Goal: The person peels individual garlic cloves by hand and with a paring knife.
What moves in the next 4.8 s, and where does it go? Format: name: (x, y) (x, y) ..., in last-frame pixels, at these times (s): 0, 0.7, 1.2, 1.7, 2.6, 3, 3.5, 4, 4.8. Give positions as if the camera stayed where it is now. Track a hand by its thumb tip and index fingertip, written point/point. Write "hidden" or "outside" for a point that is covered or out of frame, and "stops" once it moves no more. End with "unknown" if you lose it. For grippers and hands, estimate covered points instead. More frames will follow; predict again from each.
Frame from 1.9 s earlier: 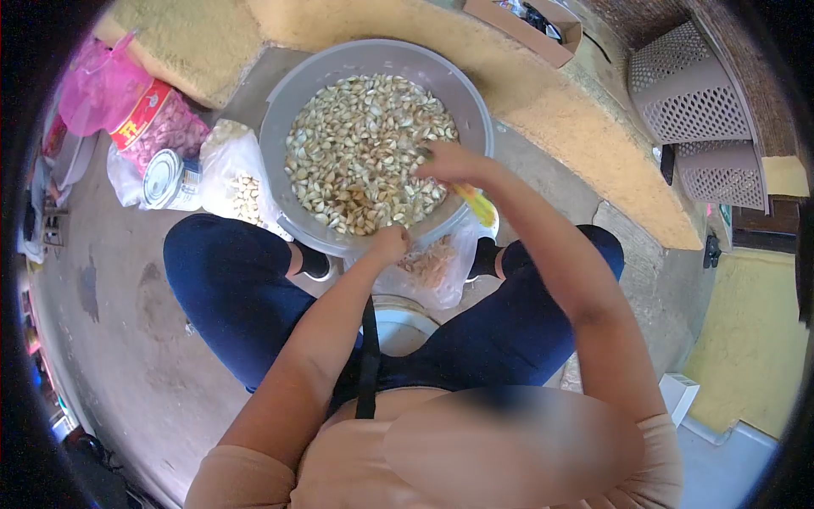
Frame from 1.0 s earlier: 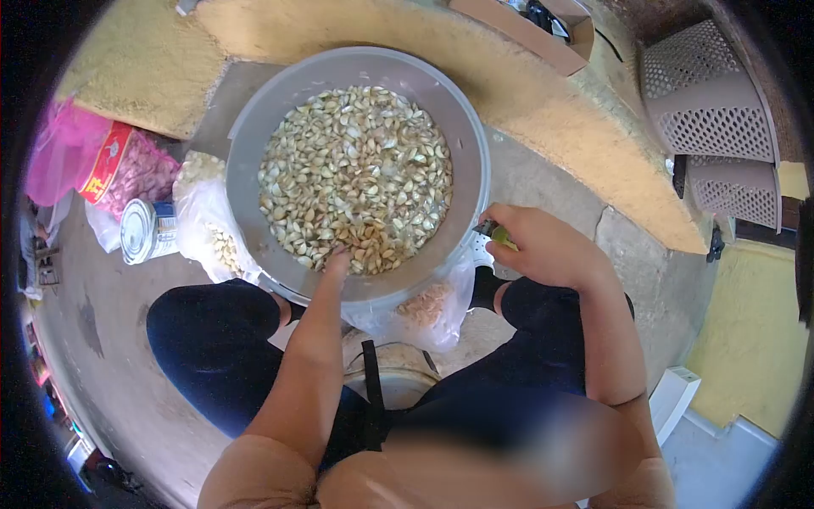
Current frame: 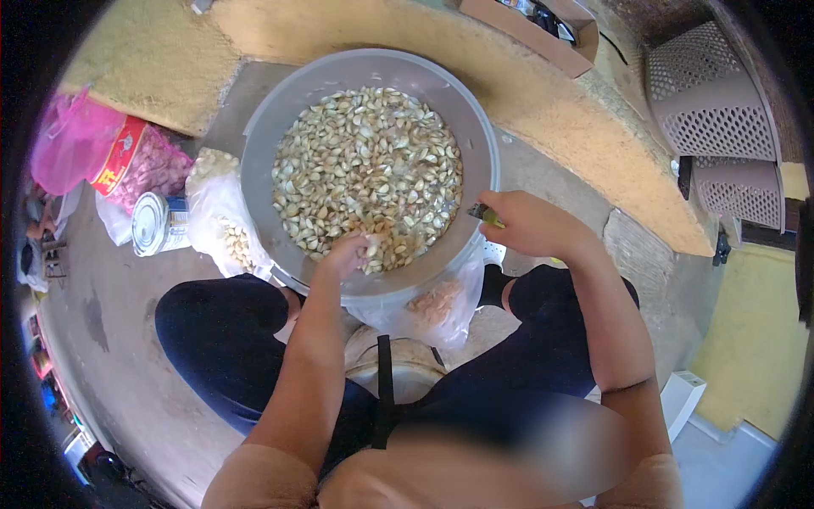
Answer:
paring knife with yellow-green handle: (493, 218) (441, 267) (475, 327) (465, 334) (435, 337) (436, 322) (460, 352) (450, 339) (434, 325)
handful of garlic cloves: (368, 248) (393, 301) (354, 328) (374, 329) (381, 324) (381, 320) (374, 334) (382, 322) (378, 315)
single garlic clove: hidden hidden (360, 306) (390, 306) (399, 288) (392, 281) (400, 307) (411, 324) (402, 313)
left hand: (367, 241)/(370, 234) (389, 280)/(402, 256) (343, 300)/(363, 294) (377, 298)/(387, 296) (391, 302)/(398, 281) (390, 292)/(393, 272) (400, 324)/(404, 289) (404, 339)/(410, 311) (398, 336)/(406, 304)
right hand: (487, 229)/(483, 210) (410, 282)/(424, 252) (439, 301)/(440, 290) (423, 333)/(429, 308) (416, 288)/(403, 287) (406, 290)/(409, 282) (412, 332)/(430, 321) (405, 343)/(419, 318) (400, 339)/(413, 321)

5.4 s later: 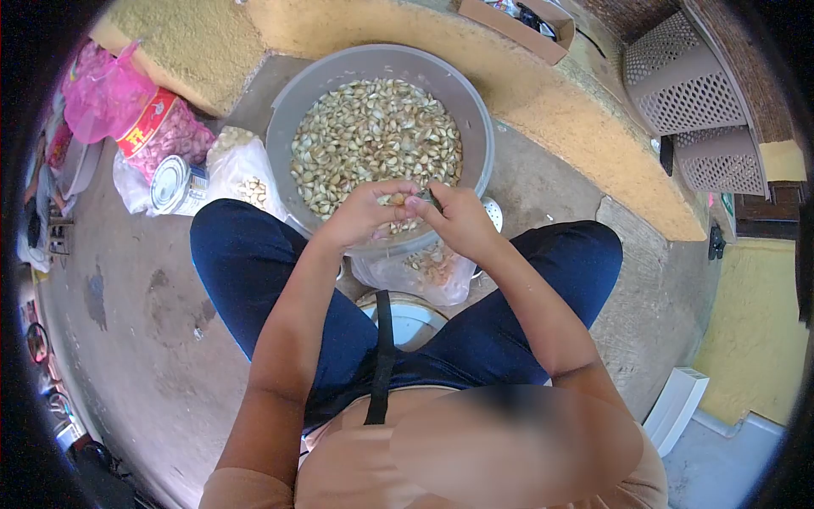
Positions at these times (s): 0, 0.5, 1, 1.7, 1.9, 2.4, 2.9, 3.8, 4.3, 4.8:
paring knife with yellow-green handle: (436, 201) (445, 204) (445, 201) (433, 218) (428, 216) (428, 222) (437, 217) (452, 224) (455, 224) (447, 229)
handful of garlic cloves: (396, 204) (397, 203) (398, 205) (400, 217) (399, 218) (399, 223) (398, 220) (383, 207) (378, 222) (388, 220)
single garlic clove: (412, 201) (416, 203) (416, 203) (401, 209) (399, 210) (400, 215) (400, 211) (416, 201) (414, 205) (413, 195)
left hand: (412, 213)/(417, 193) (412, 218)/(417, 198) (417, 219)/(418, 199) (404, 228)/(412, 205) (407, 232)/(412, 207) (408, 239)/(411, 213) (411, 228)/(411, 209) (413, 207)/(408, 197) (407, 197)/(409, 201) (411, 193)/(414, 194)
right hand: (412, 204)/(431, 206) (421, 218)/(437, 200) (422, 213)/(437, 199) (428, 224)/(428, 211) (422, 225)/(427, 210) (424, 232)/(428, 220) (419, 211)/(425, 209) (420, 204)/(425, 202) (425, 207)/(429, 203) (416, 200)/(425, 197)

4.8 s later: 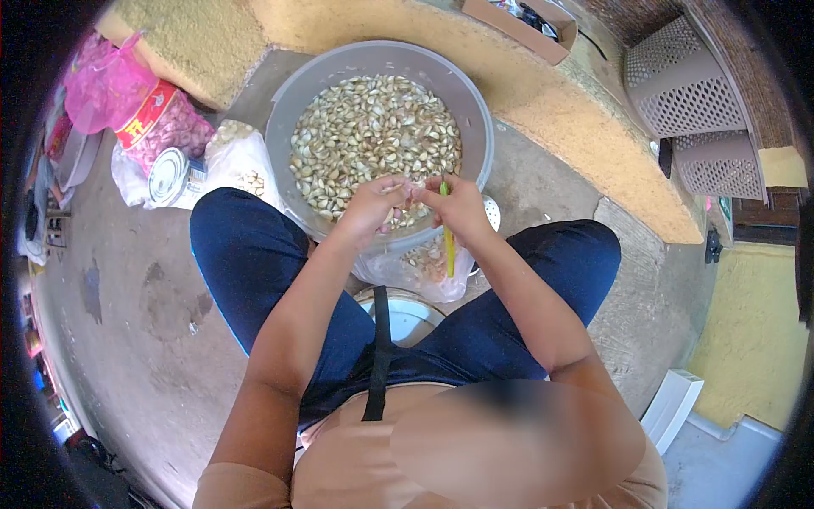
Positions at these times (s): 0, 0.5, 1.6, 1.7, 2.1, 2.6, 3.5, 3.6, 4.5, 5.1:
paring knife with yellow-green handle: (446, 224) (445, 223) (441, 197) (442, 195) (446, 213) (479, 206) (476, 243) (477, 244) (505, 249) (474, 217)
handful of garlic cloves: (388, 214) (386, 213) (394, 205) (391, 208) (394, 218) (407, 232) (420, 245) (420, 252) (429, 262) hidden
single garlic clove: (413, 190) (418, 183) (415, 184) (414, 183) (433, 167) (467, 154) (460, 196) (471, 187) (467, 213) (444, 199)
left hand: (411, 188)/(414, 188) (406, 182)/(412, 184) (411, 182)/(414, 186) (408, 178)/(411, 182) (416, 189)/(416, 190) (432, 209)/(435, 212) (448, 221)/(448, 223) (449, 226)/(449, 231) (442, 264)/(440, 259) (438, 278)/(430, 261)
right hand: (416, 195)/(425, 192) (420, 188)/(421, 186) (425, 194)/(429, 185) (424, 189)/(429, 182) (438, 168)/(437, 166) (471, 157)/(471, 158) (468, 199)/(464, 195) (477, 193)/(473, 191) (472, 220)/(473, 215) (441, 201)/(446, 195)

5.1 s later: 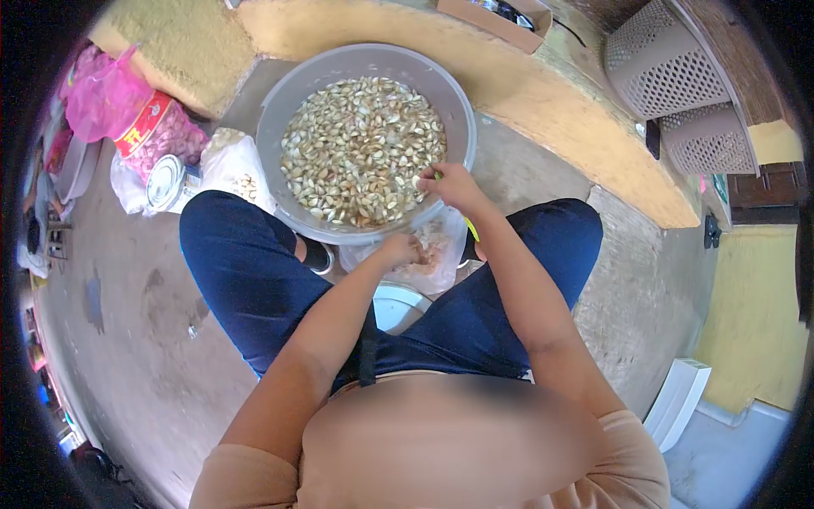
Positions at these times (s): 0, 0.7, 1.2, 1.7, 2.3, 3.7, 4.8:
paring knife with yellow-green handle: (453, 199) (443, 193) (427, 176) (323, 186) (430, 208) (463, 217) (423, 179)
handful of garlic cloves: hidden hidden hidden hidden (402, 236) (381, 192) (385, 197)
single garlic clove: (422, 183) (411, 177) (413, 186) (269, 159) hidden hidden hidden
left hand: (425, 265)/(417, 250) (432, 236)/(413, 249) (429, 254)/(425, 260) (427, 238)/(434, 231) (418, 219)/(423, 223) (384, 171)/(401, 158) (396, 162)/(407, 171)
right hand: (419, 185)/(424, 179) (409, 179)/(414, 173) (412, 187)/(419, 181) (279, 158)/(292, 157) (432, 222)/(430, 205) (432, 202)/(439, 188) (406, 185)/(417, 181)

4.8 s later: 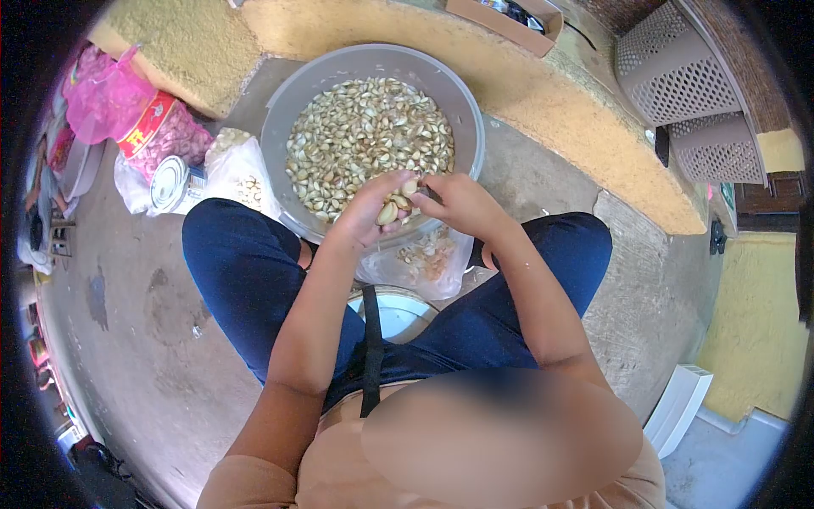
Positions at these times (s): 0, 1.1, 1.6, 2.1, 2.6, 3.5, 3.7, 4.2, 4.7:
paring knife with yellow-green handle: (431, 192) (429, 193) (432, 184) (427, 178) (444, 178) (435, 186) (432, 179) (432, 183) (473, 206)
single garlic clove: (410, 186) (409, 188) (413, 176) (407, 166) (418, 179) (414, 186) (415, 173) (417, 175) (410, 166)
left hand: (403, 174)/(414, 182) (410, 174)/(412, 187) (405, 165)/(413, 176) (396, 160)/(404, 168) (409, 170)/(414, 181) (404, 179)/(408, 191) (403, 172)/(408, 183) (401, 169)/(416, 176) (399, 165)/(413, 164)
right hand: (414, 199)/(425, 193) (412, 204)/(433, 194) (412, 190)/(434, 192) (409, 181)/(429, 190) (427, 183)/(445, 181) (419, 195)/(441, 188) (417, 188)/(439, 182) (417, 193)/(438, 187) (433, 171)/(434, 176)

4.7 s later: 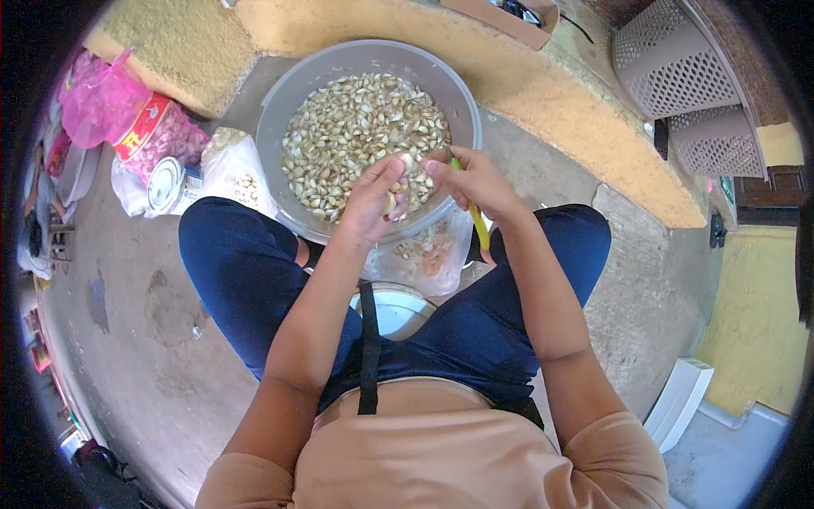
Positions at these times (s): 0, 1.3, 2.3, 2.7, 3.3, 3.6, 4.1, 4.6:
paring knife with yellow-green handle: (469, 201) (460, 192) (452, 193) (450, 207) (454, 198) (453, 196) (431, 180) (429, 188)
handful of garlic cloves: (390, 200) (386, 185) (386, 184) (385, 185) (385, 202) (387, 202) (393, 204) (400, 203)
single garlic clove: (404, 162) (414, 170) (410, 172) (411, 176) (404, 177) (405, 176) (411, 179) (411, 182)
left hand: (393, 161)/(408, 160) (412, 177)/(407, 169) (412, 179)/(407, 174) (405, 182)/(411, 177) (394, 168)/(411, 178) (396, 167)/(410, 182) (405, 180)/(409, 191) (406, 181)/(411, 193)
right hand: (428, 166)/(429, 171) (426, 170)/(433, 167) (423, 169)/(433, 169) (431, 161)/(432, 163) (424, 166)/(423, 161) (415, 178)/(418, 171) (417, 187)/(421, 182) (425, 194)/(424, 184)

